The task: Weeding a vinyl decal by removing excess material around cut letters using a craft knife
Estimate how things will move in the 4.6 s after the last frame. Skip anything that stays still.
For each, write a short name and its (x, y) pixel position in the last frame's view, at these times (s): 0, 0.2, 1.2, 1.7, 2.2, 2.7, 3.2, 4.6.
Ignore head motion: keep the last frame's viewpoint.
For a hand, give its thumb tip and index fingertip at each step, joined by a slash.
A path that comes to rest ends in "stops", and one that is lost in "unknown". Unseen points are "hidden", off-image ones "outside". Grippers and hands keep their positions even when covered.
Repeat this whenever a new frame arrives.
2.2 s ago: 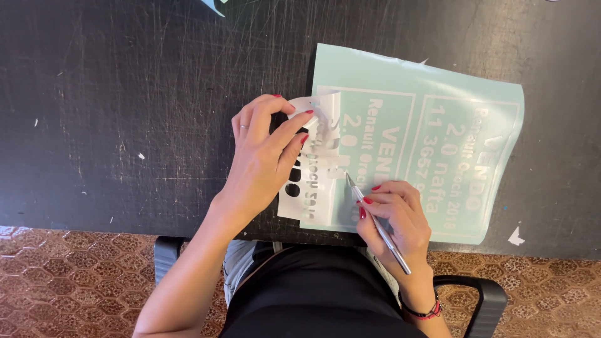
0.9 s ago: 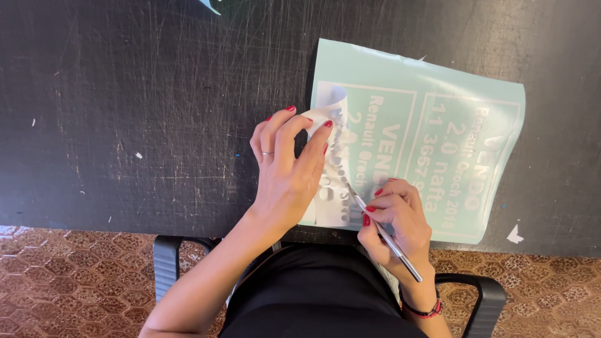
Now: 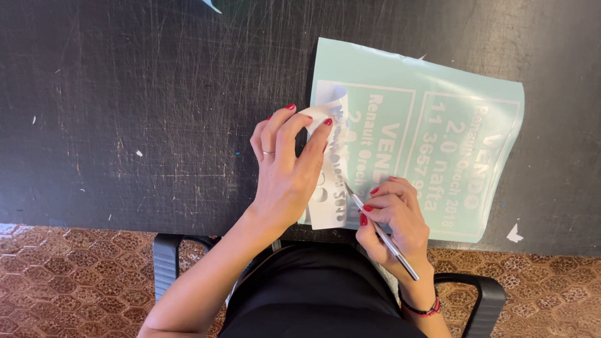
mint green decal backing sheet: (413, 146) (413, 146) (413, 146) (413, 146) (413, 146) (413, 146) (413, 146) (412, 122)
white excess vinyl strip with letter cutouts: (326, 161) (325, 161) (318, 157) (320, 158) (325, 160) (322, 159) (323, 159) (316, 140)
left hand: (313, 133)/(325, 125) (306, 134)/(325, 124) (308, 128)/(322, 116) (312, 130)/(324, 117) (318, 135)/(331, 123) (311, 131)/(329, 120) (315, 133)/(329, 122) (302, 113)/(320, 97)

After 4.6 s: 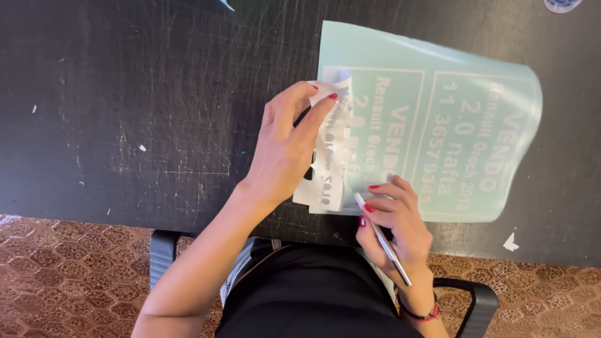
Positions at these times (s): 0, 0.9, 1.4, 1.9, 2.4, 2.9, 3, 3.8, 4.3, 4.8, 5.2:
silver craft knife: (381, 237) (383, 238) (383, 239) (383, 237) (377, 234) (377, 235) (378, 236) (377, 198) (376, 193) (426, 188) (447, 177)
white excess vinyl strip with letter cutouts: (324, 143) (334, 146) (334, 146) (322, 143) (321, 142) (319, 144) (315, 145) (317, 145) (319, 147) (314, 142) (310, 143)
left hand: (311, 115)/(331, 100) (314, 118)/(340, 105) (312, 118)/(339, 104) (309, 117)/(331, 100) (309, 116)/(330, 99) (304, 116)/(330, 99) (301, 117)/(328, 100) (301, 115)/(328, 98) (295, 120)/(322, 97) (289, 114)/(316, 92) (283, 113)/(323, 94)
right hand: (365, 212)/(367, 217) (374, 216)/(372, 220) (375, 216)/(374, 220) (374, 215)/(374, 220) (367, 212)/(370, 221) (368, 213)/(370, 222) (368, 213)/(370, 222) (369, 178)/(371, 177) (367, 173)/(368, 175) (412, 162)/(416, 161) (437, 158)/(443, 154)

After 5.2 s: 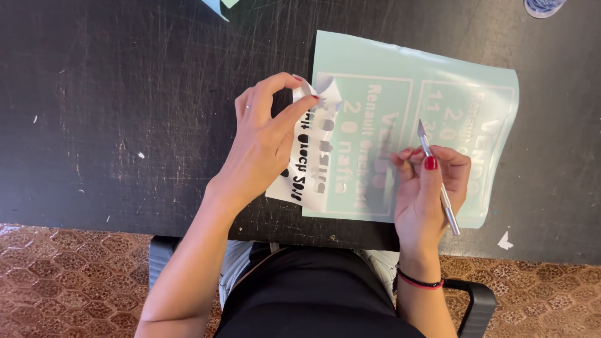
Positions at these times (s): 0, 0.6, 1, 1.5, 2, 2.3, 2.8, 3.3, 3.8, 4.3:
silver craft knife: (439, 178) (402, 217) (376, 205) (370, 215) (389, 198) (384, 190) (433, 199) (415, 181) (397, 163) (383, 169)
left hand: (278, 119)/(316, 101) (271, 123)/(312, 98) (272, 122)/(310, 96) (274, 121)/(311, 95) (271, 124)/(301, 96) (271, 123)/(305, 91) (283, 125)/(316, 115) (280, 125)/(319, 115) (287, 120)/(315, 114) (284, 135)/(319, 125)
right hand: (428, 160)/(434, 156) (382, 205)/(378, 205) (361, 197)/(346, 194) (351, 200)/(356, 203) (383, 187)/(369, 168) (376, 181)/(381, 167) (430, 186)/(423, 175) (546, 322)/(495, 252) (384, 151)/(385, 139) (369, 155)/(368, 147)

